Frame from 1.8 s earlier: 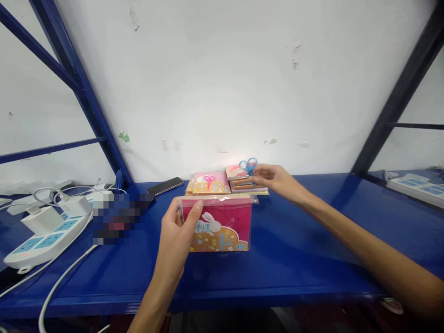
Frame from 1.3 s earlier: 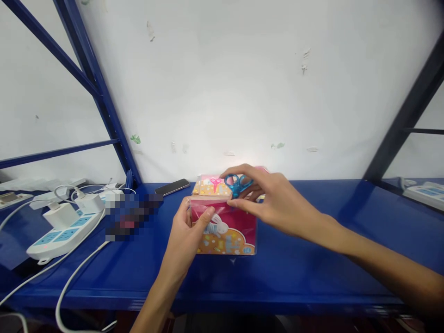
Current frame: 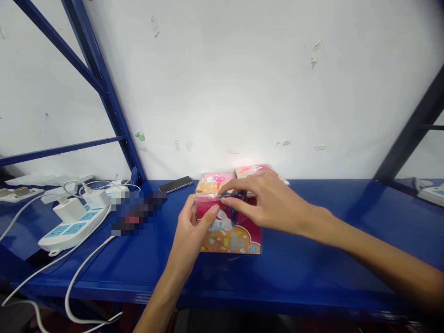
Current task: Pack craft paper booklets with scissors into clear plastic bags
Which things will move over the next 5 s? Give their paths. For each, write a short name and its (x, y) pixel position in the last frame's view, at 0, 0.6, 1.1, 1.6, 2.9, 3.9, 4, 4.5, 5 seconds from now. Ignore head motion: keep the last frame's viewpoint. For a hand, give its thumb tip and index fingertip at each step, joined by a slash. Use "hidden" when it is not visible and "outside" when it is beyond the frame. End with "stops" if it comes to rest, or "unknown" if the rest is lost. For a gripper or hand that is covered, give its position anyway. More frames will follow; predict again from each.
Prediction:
blue scissors: (234, 203) (229, 217) (232, 220) (235, 220) (245, 270) (248, 268) (248, 270) (248, 269) (249, 274)
bagged magenta paper booklet: (229, 226) (229, 224) (229, 225) (229, 226) (240, 259) (242, 258) (242, 259) (242, 258) (243, 263)
left hand: (222, 204)/(215, 193) (219, 206)/(214, 195) (219, 206)/(214, 195) (219, 206)/(214, 195) (228, 227)/(230, 224) (232, 235)/(238, 232) (228, 231)/(232, 233) (210, 222)/(212, 225) (216, 221)/(219, 226)
right hand: (226, 198)/(221, 198) (233, 196)/(228, 199) (236, 213)/(245, 213) (232, 201)/(237, 207) (251, 220)/(247, 222) (250, 222)/(247, 231) (250, 222)/(248, 230) (250, 215)/(253, 223) (243, 222)/(247, 217)

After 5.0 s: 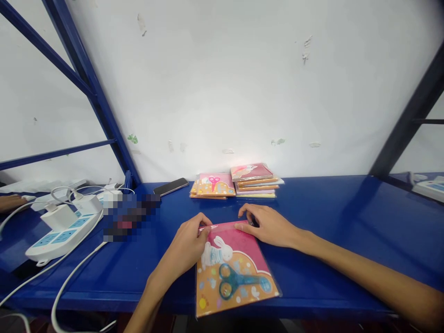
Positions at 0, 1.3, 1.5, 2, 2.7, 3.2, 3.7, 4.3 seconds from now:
blue scissors: (239, 280) (208, 180) (212, 180) stops
bagged magenta paper booklet: (234, 267) (209, 179) stops
left hand: (209, 224)/(212, 229) (164, 200)/(168, 196) (166, 201)/(170, 197) (172, 202)/(175, 199) (181, 203)/(184, 204) (184, 205)/(186, 206) stops
right hand: (237, 224)/(241, 218) (219, 198)/(217, 196) (219, 198)/(216, 198) (218, 201)/(206, 191) (217, 203)/(207, 191) (216, 203)/(206, 193) (216, 203)/(208, 188) (255, 184)/(247, 176)

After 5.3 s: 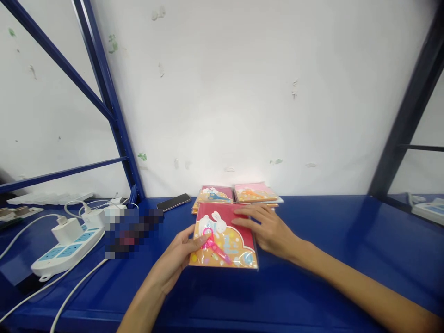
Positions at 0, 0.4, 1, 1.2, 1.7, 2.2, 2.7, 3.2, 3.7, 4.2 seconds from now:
red craft paper stack: (225, 236) (224, 268) (227, 244) (230, 244) (235, 229) (248, 209) (235, 238) (237, 247) (246, 230) (238, 229)
clear plastic bag: (225, 236) (225, 268) (229, 244) (230, 245) (197, 229) (189, 236) (200, 225) stops
pink scissors: (216, 246) (208, 263) (214, 226) (221, 233) (225, 221) (242, 201) (222, 233) (220, 249) (193, 243) hidden
rabbit cover card: (222, 244) (216, 272) (214, 237) (216, 237) (220, 225) (234, 206) (219, 235) (220, 247) (229, 229) (221, 226)
left hand: (213, 237)/(213, 223) (211, 244)/(216, 238) (210, 232)/(212, 223) (214, 238)/(214, 229) (189, 227)/(185, 215) (177, 230)/(160, 217) (215, 234)/(210, 253) (216, 233)/(208, 249) (190, 224)/(179, 244) (218, 227)/(213, 250)
right hand: (250, 227)/(235, 224) (245, 223)/(237, 228) (241, 232)/(244, 243) (241, 231)/(244, 241) (246, 220)/(240, 223) (259, 203)/(251, 201) (246, 220)/(237, 217) (247, 221)/(237, 219) (254, 212)/(244, 212) (245, 216)/(239, 222)

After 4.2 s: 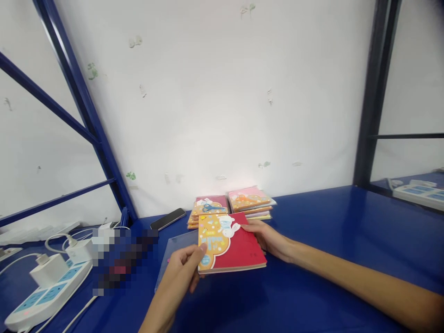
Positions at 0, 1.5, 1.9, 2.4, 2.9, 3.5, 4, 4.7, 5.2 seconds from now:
red craft paper stack: (230, 242) (291, 263) stops
rabbit cover card: (216, 240) (233, 247) (233, 248) (232, 247) (242, 256) stops
pink craft paper stack: (249, 198) (249, 198) (251, 198) (256, 199) (260, 198) (245, 239) (250, 251) (242, 244) (238, 241)
clear plastic bag: (249, 198) (249, 198) (251, 198) (256, 199) (260, 198) (245, 239) (250, 250) (244, 244) (251, 237)
orange scissors: (245, 200) (245, 200) (248, 199) (253, 200) (260, 201) (252, 237) (255, 250) (245, 241) (243, 234)
rabbit cover card: (249, 201) (249, 201) (251, 201) (256, 202) (262, 202) (256, 243) (259, 255) (251, 247) (247, 239)
left hand: (211, 242)/(209, 268) (216, 255)/(210, 244) (213, 258)/(210, 250) (208, 250)/(207, 248) (208, 250)/(207, 248) (211, 245)/(201, 230) (212, 246)/(210, 247) (216, 245)/(221, 250) (215, 247)/(216, 243)
right hand: (239, 226)/(234, 232) (267, 196)/(273, 200) (267, 200)/(272, 206) (276, 187)/(278, 194) (270, 195)/(276, 201) (255, 214)/(251, 213) (255, 223)/(247, 221) (251, 215)/(244, 220) (249, 219)/(241, 223)

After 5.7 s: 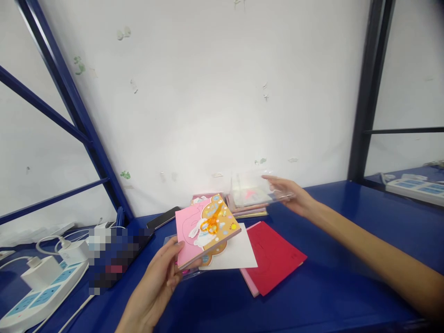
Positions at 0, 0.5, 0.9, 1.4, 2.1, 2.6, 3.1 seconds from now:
pink craft paper stack: (206, 230) (208, 232) (226, 241) (199, 231) (228, 236) (220, 243) (281, 277)
clear plastic bag: (243, 210) (247, 195) stops
orange scissors: (212, 222) (215, 224) (234, 232) (236, 218) hidden hidden hidden
rabbit cover card: (216, 226) (218, 227) (236, 241) (209, 227) (239, 228) (305, 196) (307, 204)
left hand: (191, 243)/(188, 238) (191, 241)/(189, 236) (205, 243)/(203, 236) (182, 240)/(181, 230) (205, 245)/(202, 237) (198, 247)/(204, 234) (246, 271)/(249, 261)

